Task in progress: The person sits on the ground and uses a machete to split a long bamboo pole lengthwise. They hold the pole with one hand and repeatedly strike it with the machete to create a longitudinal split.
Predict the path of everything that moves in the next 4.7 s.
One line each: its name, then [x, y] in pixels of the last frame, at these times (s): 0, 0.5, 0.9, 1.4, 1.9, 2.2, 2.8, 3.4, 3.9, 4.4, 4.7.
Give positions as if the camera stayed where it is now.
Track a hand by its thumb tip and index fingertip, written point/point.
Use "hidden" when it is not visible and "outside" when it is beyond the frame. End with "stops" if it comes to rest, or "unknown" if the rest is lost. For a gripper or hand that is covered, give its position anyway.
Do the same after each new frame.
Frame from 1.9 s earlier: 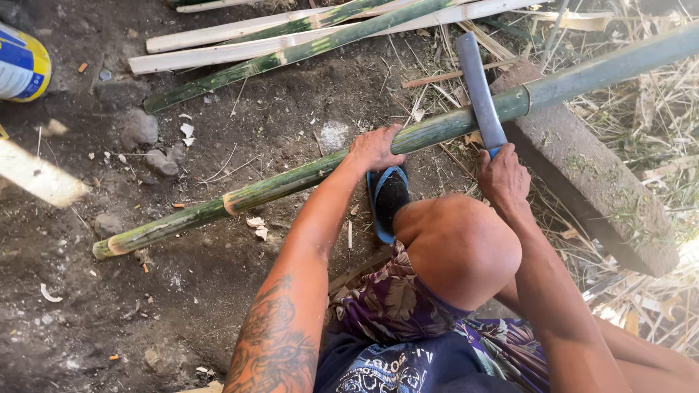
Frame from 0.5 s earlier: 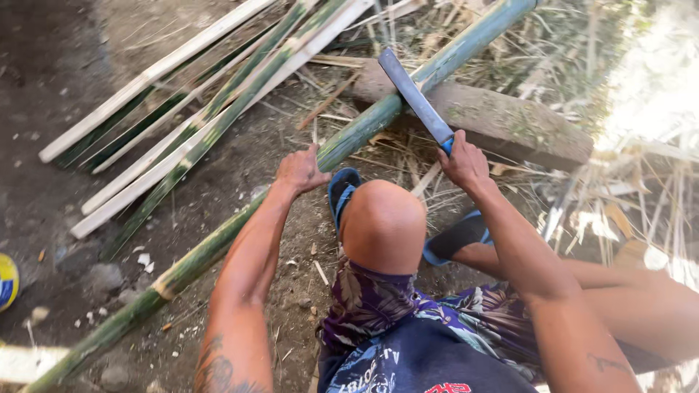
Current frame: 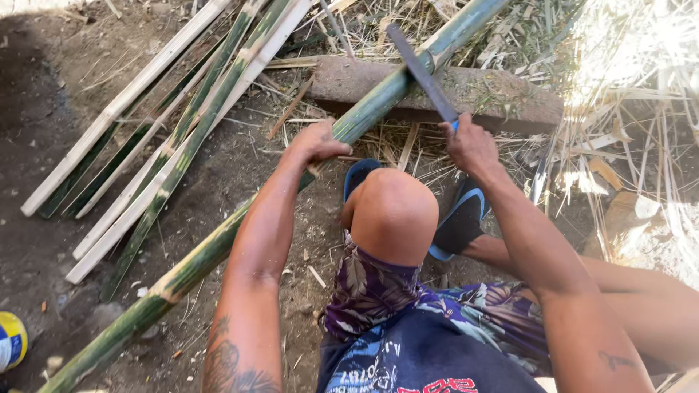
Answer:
long green bamboo pole: [347, 129] [349, 141] [348, 137] [349, 137] [348, 141] [356, 138] [357, 140] [364, 134] stops
blue-handled machete: [428, 85] [477, 84] [454, 87] [405, 121] [514, 70] [453, 82] [406, 138] [469, 72] [448, 99] [468, 74] [426, 121]
left hand: [348, 157]/[331, 128] [340, 169]/[332, 146] [340, 169]/[327, 146] [339, 169]/[325, 146] [345, 165]/[323, 150] [361, 160]/[357, 145] [358, 163]/[344, 136] [359, 165]/[345, 131] [360, 164]/[346, 122] [371, 153]/[363, 126] [366, 156]/[364, 135]
right hand: [442, 130]/[460, 132] [480, 119]/[492, 127] [458, 114]/[473, 126] [450, 130]/[468, 129] [506, 103]/[508, 124] [464, 128]/[482, 137] [457, 145]/[474, 145] [470, 110]/[487, 127] [468, 124]/[485, 135] [484, 112]/[501, 126] [457, 141]/[472, 134]

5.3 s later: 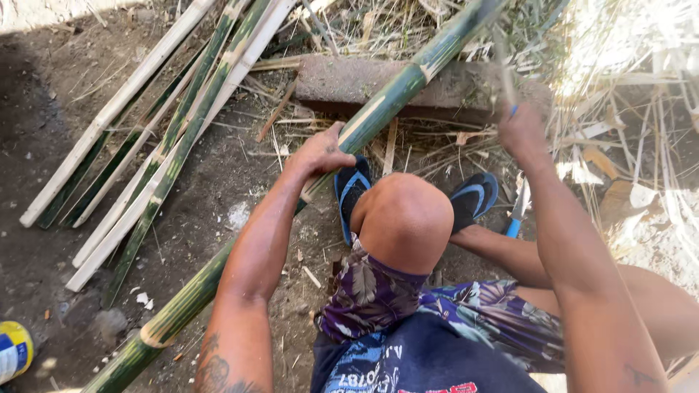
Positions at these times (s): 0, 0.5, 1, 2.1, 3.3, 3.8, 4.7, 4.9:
long green bamboo pole: [356, 133] [359, 134] [363, 133] [366, 135] [350, 153] [353, 147] [327, 155] [326, 157]
blue-handled machete: [506, 74] [446, 78] [410, 123] [400, 129] [460, 79] [448, 84] [383, 116] [483, 37]
left hand: [351, 162]/[343, 123] [354, 162]/[344, 119] [364, 165]/[354, 118] [369, 159]/[353, 133] [345, 188]/[326, 154] [367, 145]/[358, 104] [341, 169]/[320, 136] [342, 171]/[320, 141]
right hand: [492, 110]/[499, 126] [463, 114]/[477, 127] [456, 140]/[475, 133] [442, 149]/[463, 145] [471, 125]/[495, 124] [461, 137]/[486, 130] [430, 131]/[454, 128] [478, 76]/[492, 93]

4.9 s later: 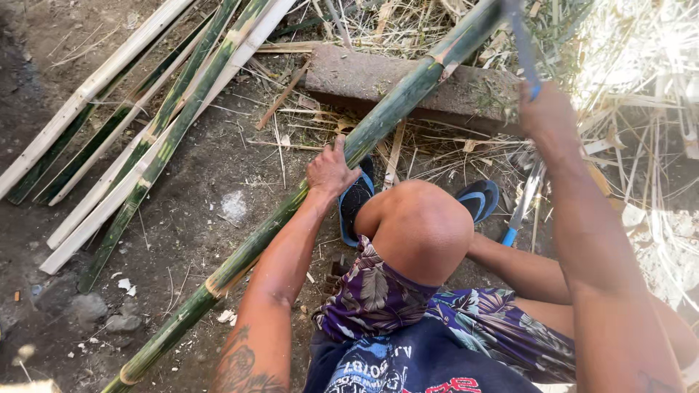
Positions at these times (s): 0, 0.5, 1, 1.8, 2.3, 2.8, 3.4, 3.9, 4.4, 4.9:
long green bamboo pole: [345, 155] [341, 154] [336, 156] [342, 160] [345, 168] [338, 161] [332, 160] [330, 161] [326, 162] [328, 179]
blue-handled machete: [523, 49] [462, 62] [387, 124] [435, 67] [437, 118] [451, 79] [400, 128] [395, 140] [404, 125] [508, 62]
left hand: [360, 172]/[341, 138] [361, 164]/[340, 130] [358, 166]/[340, 136] [361, 162]/[352, 139] [358, 180]/[352, 155] [365, 164]/[340, 132] [362, 161]/[337, 141] stops
right hand: [513, 88]/[523, 106] [478, 103]/[497, 112] [431, 147]/[451, 139] [461, 116]/[481, 116] [487, 135]/[499, 127] [459, 135]/[477, 139] [446, 146]/[469, 141] [447, 153]/[467, 146] [438, 142]/[460, 140] [500, 107]/[519, 118]

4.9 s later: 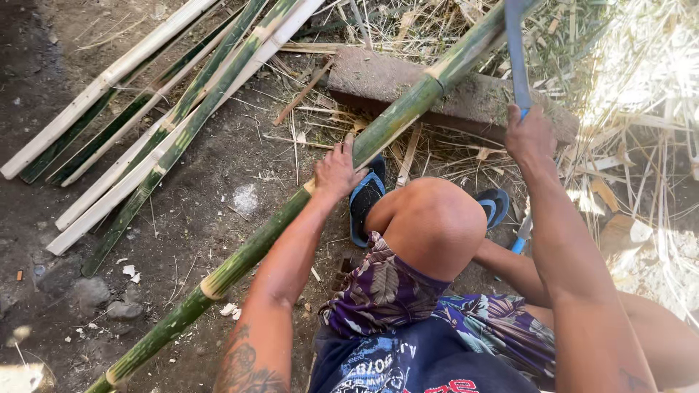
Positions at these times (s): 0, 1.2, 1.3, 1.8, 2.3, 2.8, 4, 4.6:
long green bamboo pole: [333, 172] [327, 161] [327, 162] [327, 158] [328, 166] [327, 163] [325, 158] [322, 153]
blue-handled machete: [517, 60] [428, 91] [395, 138] [407, 120] [462, 67] [444, 71] [398, 128] [485, 47]
left hand: [365, 171]/[344, 135] [359, 162]/[339, 143] [360, 163]/[340, 144] [357, 159]/[339, 137] [356, 165]/[336, 133] [361, 162]/[337, 145] [360, 152]/[331, 136] [358, 149]/[335, 134]
right hand: [507, 105]/[525, 117] [458, 128]/[478, 127] [439, 151]/[461, 143] [439, 148]/[457, 139] [464, 123]/[483, 125] [464, 115]/[483, 121] [436, 147]/[458, 140] [474, 92]/[487, 105]

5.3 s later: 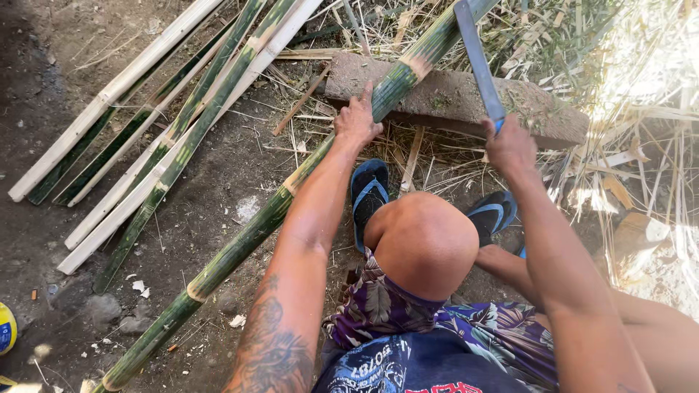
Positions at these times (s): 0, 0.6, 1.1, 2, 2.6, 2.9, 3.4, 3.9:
long green bamboo pole: [319, 159] [290, 208] [290, 216] [299, 213] [294, 212] [288, 209] [281, 208] [283, 211]
blue-handled machete: [479, 68] [452, 101] [483, 63] [481, 63] [466, 85] [441, 90] [418, 107] [400, 128]
left hand: [383, 129]/[368, 80] [354, 159]/[341, 129] [363, 171]/[352, 144] [372, 174]/[350, 138] [363, 170]/[343, 130] [365, 166]/[339, 136] stops
right hand: [490, 119]/[510, 126] [459, 150]/[480, 151] [481, 119]/[496, 129] [489, 109]/[512, 124] [496, 113]/[517, 121] [464, 131]/[486, 133] [455, 138]/[476, 137] [447, 146]/[467, 140]

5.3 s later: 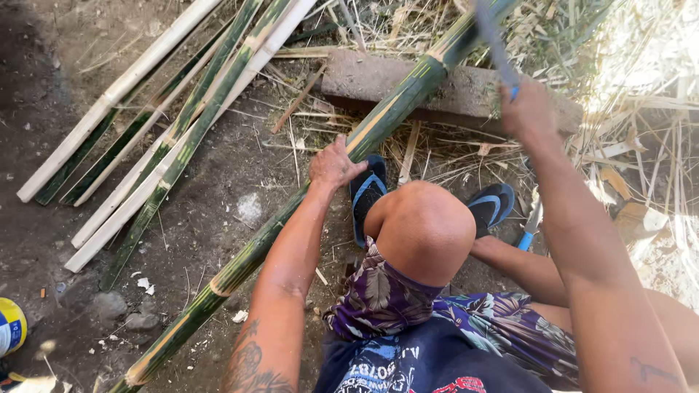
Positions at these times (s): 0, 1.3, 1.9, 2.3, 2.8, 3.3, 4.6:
long green bamboo pole: [288, 212] [297, 216] [294, 217] [294, 213] [296, 214] [293, 210] [267, 257]
blue-handled machete: [498, 49] [407, 141] [489, 65] [472, 93] [421, 128] [448, 102] [425, 103]
left hand: [368, 164]/[342, 136] [379, 167]/[359, 137] [379, 169]/[355, 140] [376, 165]/[358, 141] [381, 165]/[358, 138] [376, 157]/[356, 138] [358, 187]/[347, 155]
right hand: [497, 92]/[513, 103] [454, 162]/[475, 156] [496, 109]/[514, 118] [490, 133]/[498, 130] [463, 153]/[483, 146] [468, 131]/[490, 131] [447, 154]/[467, 151]

